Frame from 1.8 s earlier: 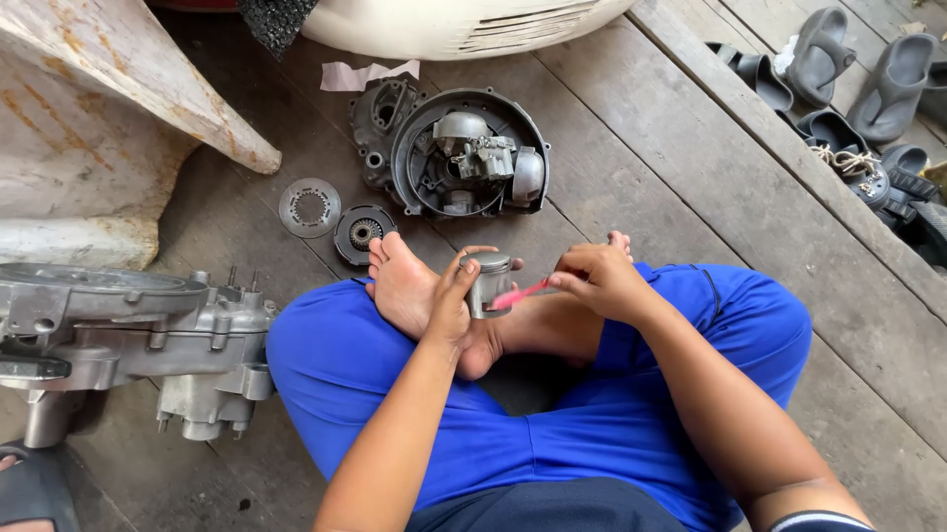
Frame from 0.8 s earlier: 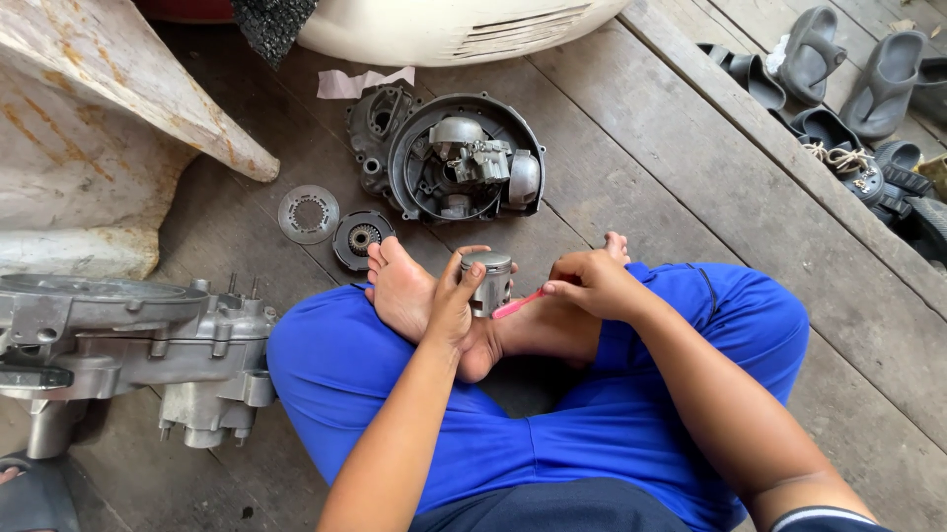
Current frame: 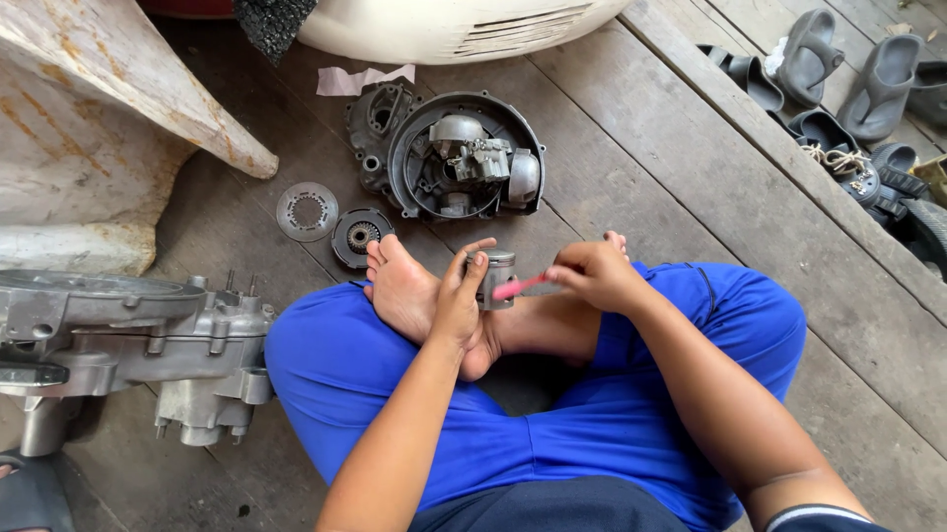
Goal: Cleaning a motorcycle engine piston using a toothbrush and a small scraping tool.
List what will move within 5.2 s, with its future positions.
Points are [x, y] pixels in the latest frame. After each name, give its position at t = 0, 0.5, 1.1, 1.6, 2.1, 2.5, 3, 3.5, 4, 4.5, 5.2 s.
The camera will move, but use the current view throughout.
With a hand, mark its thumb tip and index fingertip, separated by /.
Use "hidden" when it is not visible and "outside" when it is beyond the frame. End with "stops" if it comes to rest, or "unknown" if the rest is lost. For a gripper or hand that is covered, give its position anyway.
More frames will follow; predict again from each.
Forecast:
pink toothbrush: [531, 281] [528, 295] [533, 285] [533, 295] [539, 265] [531, 277] [532, 271] [531, 292] [537, 273] [539, 282] [532, 301]
right hand: [545, 274]/[560, 282] [541, 284]/[553, 288] [549, 277]/[563, 283] [546, 286]/[562, 288] [557, 261]/[568, 270] [549, 273]/[562, 278] [550, 265]/[563, 275] [550, 283]/[561, 288] [555, 269]/[567, 277] [552, 278]/[563, 285] [543, 296]/[558, 299]

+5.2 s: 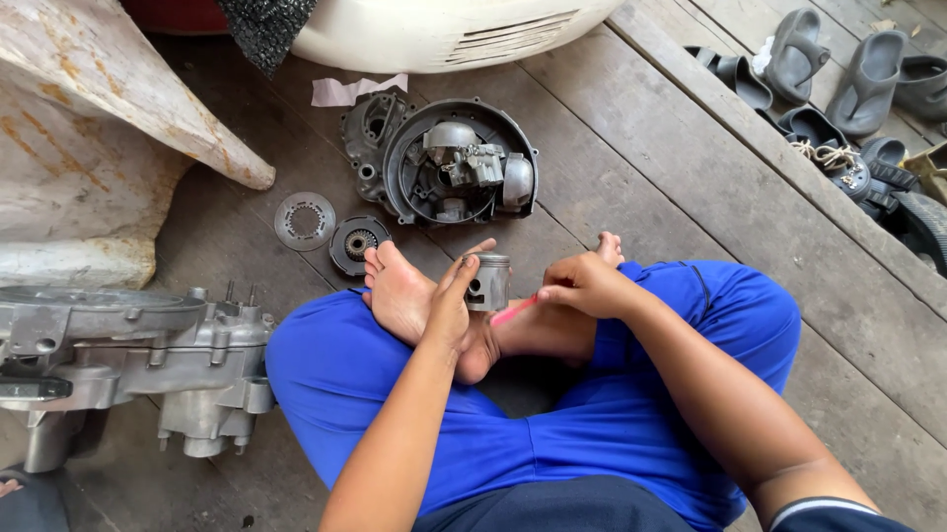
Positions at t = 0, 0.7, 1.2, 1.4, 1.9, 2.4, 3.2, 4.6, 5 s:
pink toothbrush: [525, 303] [527, 296] [528, 278] [526, 285] [532, 268] [534, 277] [529, 290] stops
right hand: [536, 297]/[551, 300] [537, 288]/[553, 297] [542, 272]/[555, 279] [542, 277]/[554, 284] [549, 263]/[560, 276] [548, 273]/[562, 280] [542, 284]/[556, 289] [540, 292]/[555, 299] [539, 289]/[553, 296]

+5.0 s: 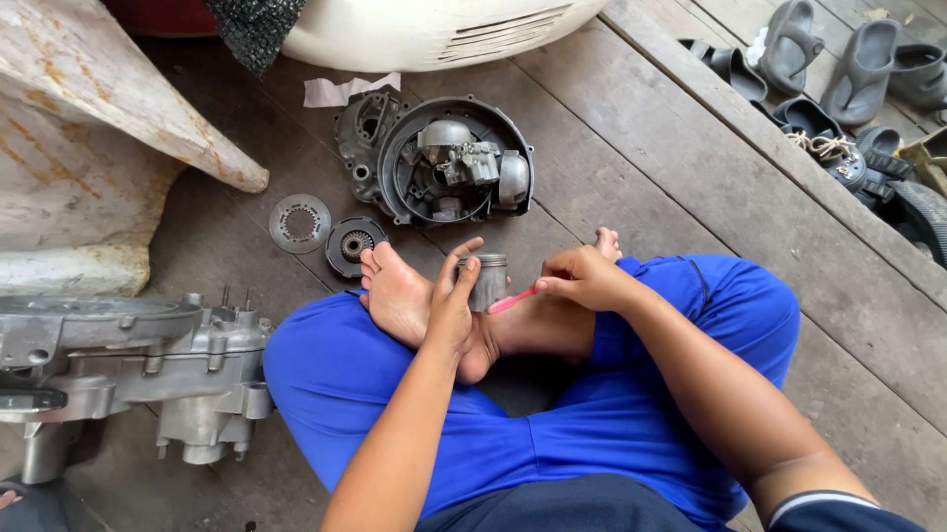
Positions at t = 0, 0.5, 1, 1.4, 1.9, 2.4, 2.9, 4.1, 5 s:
pink toothbrush: [524, 294] [527, 268] [522, 289] [529, 271] [521, 293] [522, 271] [523, 278] [528, 265] [528, 270]
left hand: [484, 261]/[488, 237] [484, 261]/[493, 247] [464, 258]/[476, 245] [461, 260]/[480, 244] [456, 253]/[486, 242] [458, 257]/[479, 241] [474, 259]/[472, 236] stops
right hand: [537, 285]/[551, 293] [543, 260]/[553, 275] [536, 280]/[554, 291] [543, 263]/[557, 275] [534, 282]/[547, 288] [535, 265]/[553, 275] stops

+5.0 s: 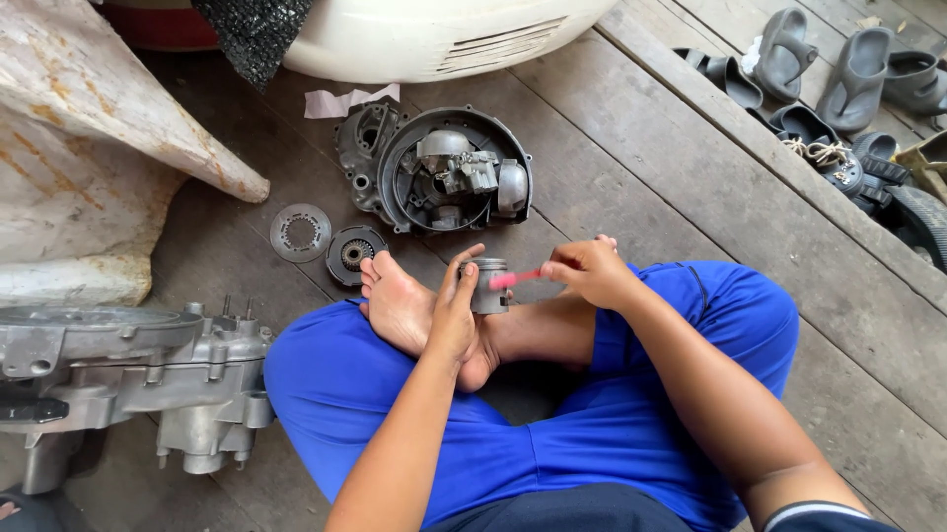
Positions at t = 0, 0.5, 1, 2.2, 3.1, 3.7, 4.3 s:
pink toothbrush: [528, 275] [525, 298] [522, 290] [522, 280] [523, 300] stops
right hand: [541, 270]/[555, 281] [537, 290]/[554, 294] [541, 281]/[553, 288] [539, 275]/[557, 285] [533, 292]/[552, 295] [537, 284]/[555, 291] [538, 285]/[554, 295]

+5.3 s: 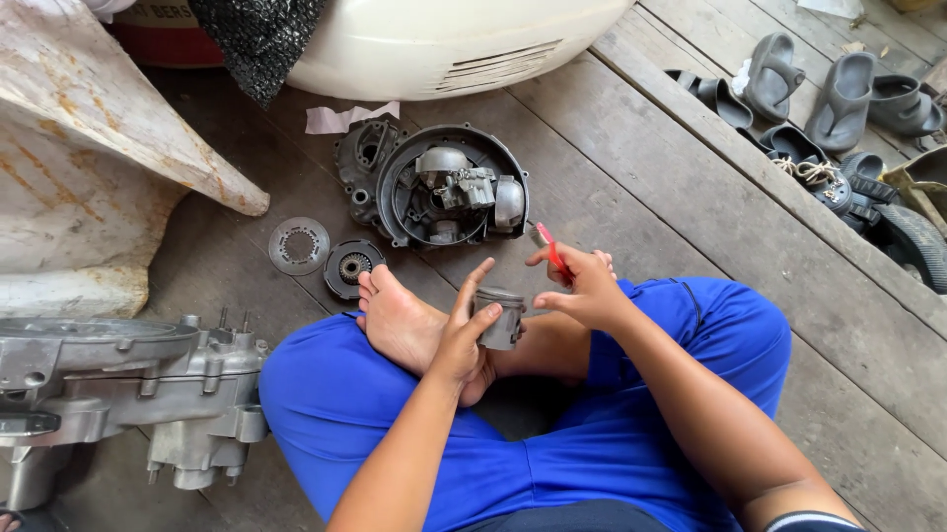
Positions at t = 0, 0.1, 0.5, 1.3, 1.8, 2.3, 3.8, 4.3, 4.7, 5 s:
silver metal piston: [499, 318] [499, 314] [500, 312] [483, 298] stops
pink toothbrush: [553, 254] [527, 265] [533, 263] [517, 283] [523, 286] [515, 302] [517, 312] [523, 272] stops
left hand: [499, 303]/[487, 257] [509, 310]/[500, 270] [506, 294]/[501, 263] [457, 277]/[486, 265] [460, 277]/[486, 267] [455, 275]/[497, 277] [452, 274]/[491, 286] stops
right hand: [527, 308]/[530, 264] [519, 299]/[527, 263] [521, 299]/[524, 268] [534, 268]/[548, 285] [534, 277]/[548, 293] [525, 287]/[545, 301] [526, 303]/[549, 312] [535, 266]/[554, 285] [533, 280]/[558, 295] [534, 272]/[557, 288]

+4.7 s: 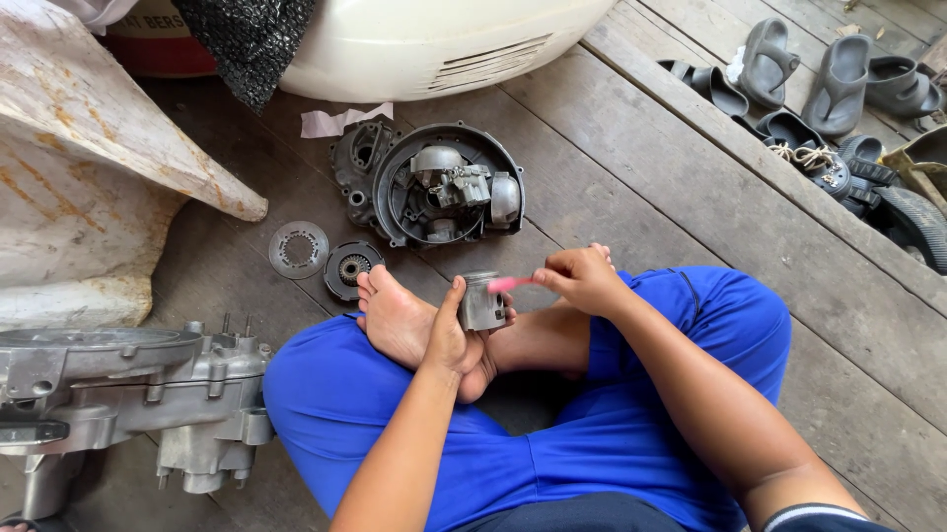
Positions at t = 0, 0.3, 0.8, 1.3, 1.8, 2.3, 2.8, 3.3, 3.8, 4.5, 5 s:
pink toothbrush: [525, 281] [524, 280] [525, 276] [521, 306] [522, 313] [519, 313] [520, 307] [522, 273] [522, 290] [527, 271] [523, 307]
right hand: [534, 280]/[560, 294] [535, 272]/[558, 287] [534, 271]/[554, 284] [528, 298]/[560, 307] [529, 306]/[556, 312] [526, 307]/[546, 308] [524, 301]/[546, 307] [534, 269]/[552, 283] [530, 283]/[556, 296] [539, 266]/[555, 286] [531, 300]/[548, 308]

